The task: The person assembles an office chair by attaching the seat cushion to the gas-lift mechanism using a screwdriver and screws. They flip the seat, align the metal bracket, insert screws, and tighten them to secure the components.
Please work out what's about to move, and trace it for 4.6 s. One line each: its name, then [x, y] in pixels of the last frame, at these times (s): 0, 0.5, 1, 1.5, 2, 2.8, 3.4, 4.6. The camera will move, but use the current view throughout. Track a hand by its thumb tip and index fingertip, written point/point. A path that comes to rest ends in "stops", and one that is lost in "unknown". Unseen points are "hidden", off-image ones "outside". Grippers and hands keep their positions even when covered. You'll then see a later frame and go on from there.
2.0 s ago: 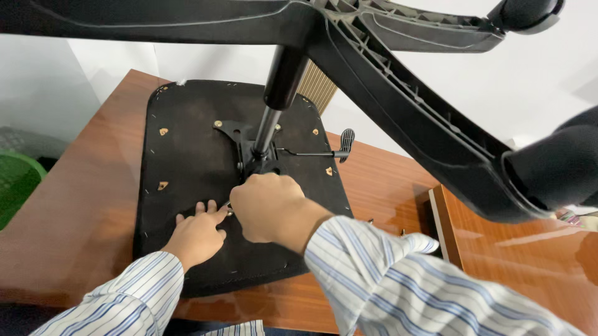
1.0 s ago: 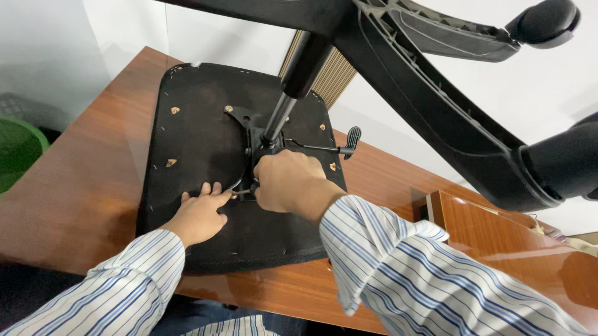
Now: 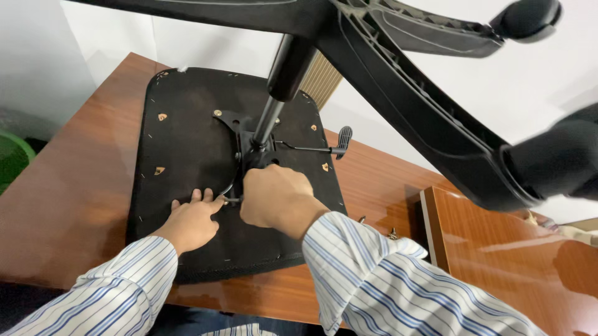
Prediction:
black-handled screwdriver: [240, 199] [234, 189] [231, 193] [245, 195] [251, 194] [233, 191] [251, 189] [238, 183]
right hand: [258, 208]/[262, 207] [250, 204]/[253, 196] [250, 214]/[252, 206] [263, 202]/[258, 201] [262, 200]/[259, 195] [243, 184]/[254, 176] [259, 185]/[273, 188] [244, 174]/[258, 167]

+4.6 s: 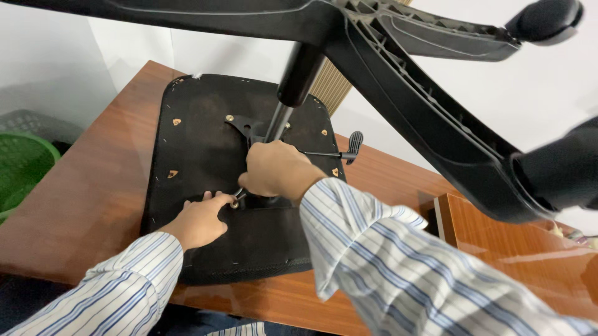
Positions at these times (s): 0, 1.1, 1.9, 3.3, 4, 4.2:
black-handled screwdriver: [243, 190] [340, 245] [334, 235] stops
red-handled screwdriver: [329, 269] [329, 269] [378, 253] [305, 244] [271, 229] [259, 222]
left hand: [219, 227]/[232, 200] [252, 235]/[239, 199] [245, 239]/[248, 203] [256, 211]/[267, 219] [254, 212]/[263, 224] [253, 210]/[262, 222]
right hand: [249, 181]/[264, 174] [334, 260]/[340, 250] [350, 267]/[357, 254] [290, 243]/[285, 229] [273, 235]/[272, 228] [266, 231]/[267, 224]

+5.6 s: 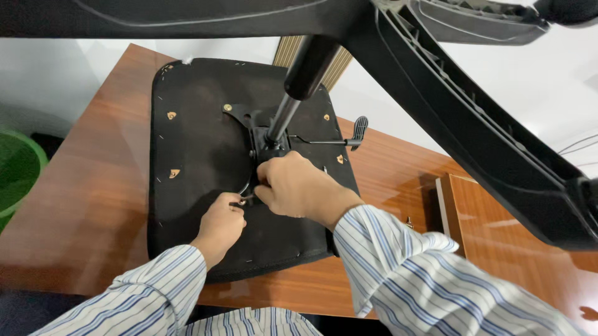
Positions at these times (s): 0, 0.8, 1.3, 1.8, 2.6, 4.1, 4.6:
red-handled screwdriver: [256, 194] [252, 189] [264, 195] [251, 191] [298, 208] [349, 200] [350, 203]
left hand: [239, 210]/[242, 200] [240, 212]/[247, 202] [243, 219]/[245, 198] [242, 219]/[245, 200] [262, 213]/[262, 197] [353, 218]/[339, 192] [354, 223]/[335, 191]
right hand: [260, 191]/[266, 188] [268, 205]/[266, 198] [263, 193]/[273, 190] [267, 196]/[267, 194] [298, 215]/[302, 205] [352, 212]/[355, 201] [354, 216]/[351, 199]

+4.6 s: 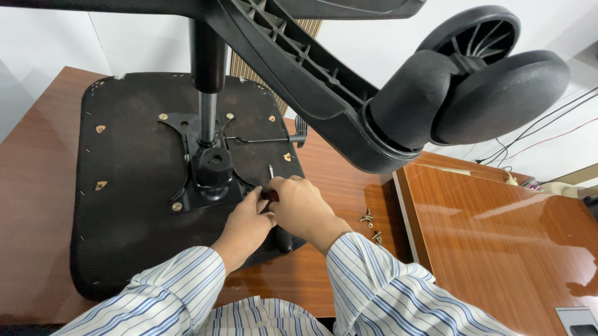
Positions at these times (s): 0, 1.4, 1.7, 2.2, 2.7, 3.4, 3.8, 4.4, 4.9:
red-handled screwdriver: [269, 195] [255, 173] [252, 174] [250, 176] [259, 175] [263, 184] [261, 217] [315, 227] [332, 228]
left hand: [275, 216]/[261, 186] [246, 225]/[240, 199] [225, 217]/[218, 196] [213, 242]/[208, 204] [215, 237]/[202, 202] [212, 245]/[205, 210] [209, 253]/[206, 216] [121, 244]/[87, 240] [126, 259]/[80, 260]
right hand: [273, 208]/[271, 191] [264, 175]/[267, 174] [260, 162]/[272, 165] [267, 182]/[273, 178] [266, 185]/[272, 172] [278, 172]/[282, 179] [276, 233]/[285, 221] [314, 246]/[326, 234] [325, 247]/[341, 239]

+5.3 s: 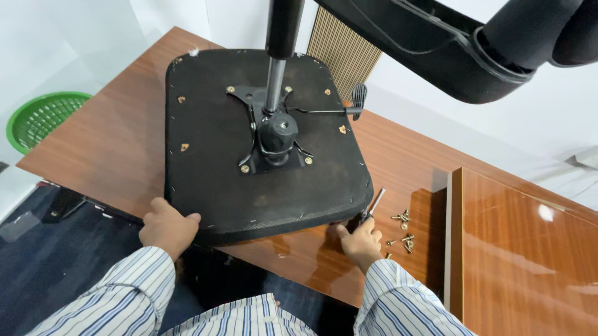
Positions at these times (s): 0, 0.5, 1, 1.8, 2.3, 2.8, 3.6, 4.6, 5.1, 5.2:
upside-down chair seat with gas lift and wheeled base: [270, 121] [281, 121] [267, 125] [259, 120] [269, 120] [283, 129] [271, 119] [327, 234] stops
left hand: [197, 216]/[159, 210] [189, 190]/[188, 192] [189, 149]/[190, 148] [183, 134]/[177, 137] [205, 189]/[193, 189] [198, 167]/[191, 174] [167, 146]/[154, 157] [152, 200]/[149, 199] [160, 286]/[151, 284] [177, 287]/[175, 274]
right hand: [336, 227]/[371, 218] [282, 228]/[317, 223] [217, 228]/[280, 240] [240, 246]/[306, 238] [305, 235]/[350, 203] [279, 259]/[324, 220] [303, 257]/[334, 208] [331, 247]/[348, 223] outside outside

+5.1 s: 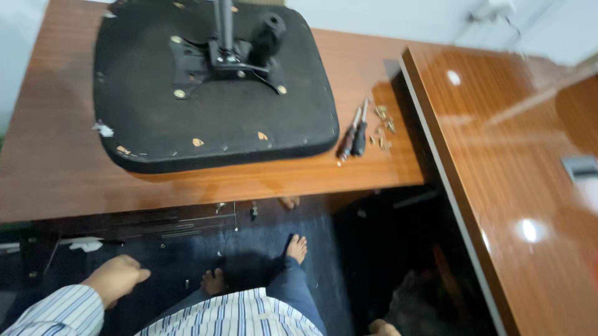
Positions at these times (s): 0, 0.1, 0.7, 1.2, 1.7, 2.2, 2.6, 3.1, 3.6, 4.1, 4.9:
upside-down chair seat with gas lift and wheeled base: [224, 61] [224, 61] [224, 61] [224, 61] [224, 61] [224, 61] [224, 61] [224, 61] [224, 61] [224, 61] [188, 53]
office chair with armrests: hidden hidden outside outside outside outside outside [341, 306] hidden hidden hidden
left hand: [148, 275]/[138, 278] [167, 268]/[159, 259] [334, 280]/[338, 267] outside/[342, 334] outside/[304, 327] [271, 312]/[277, 298] [232, 247]/[239, 236] [202, 175]/[208, 170] [175, 91]/[179, 85] [163, 48]/[164, 50] [90, 106]/[80, 108]
right hand: [366, 330]/[370, 320] outside outside outside outside outside outside [308, 249]/[323, 253] [288, 132]/[293, 137] [278, 102]/[284, 102] [278, 105]/[299, 101]

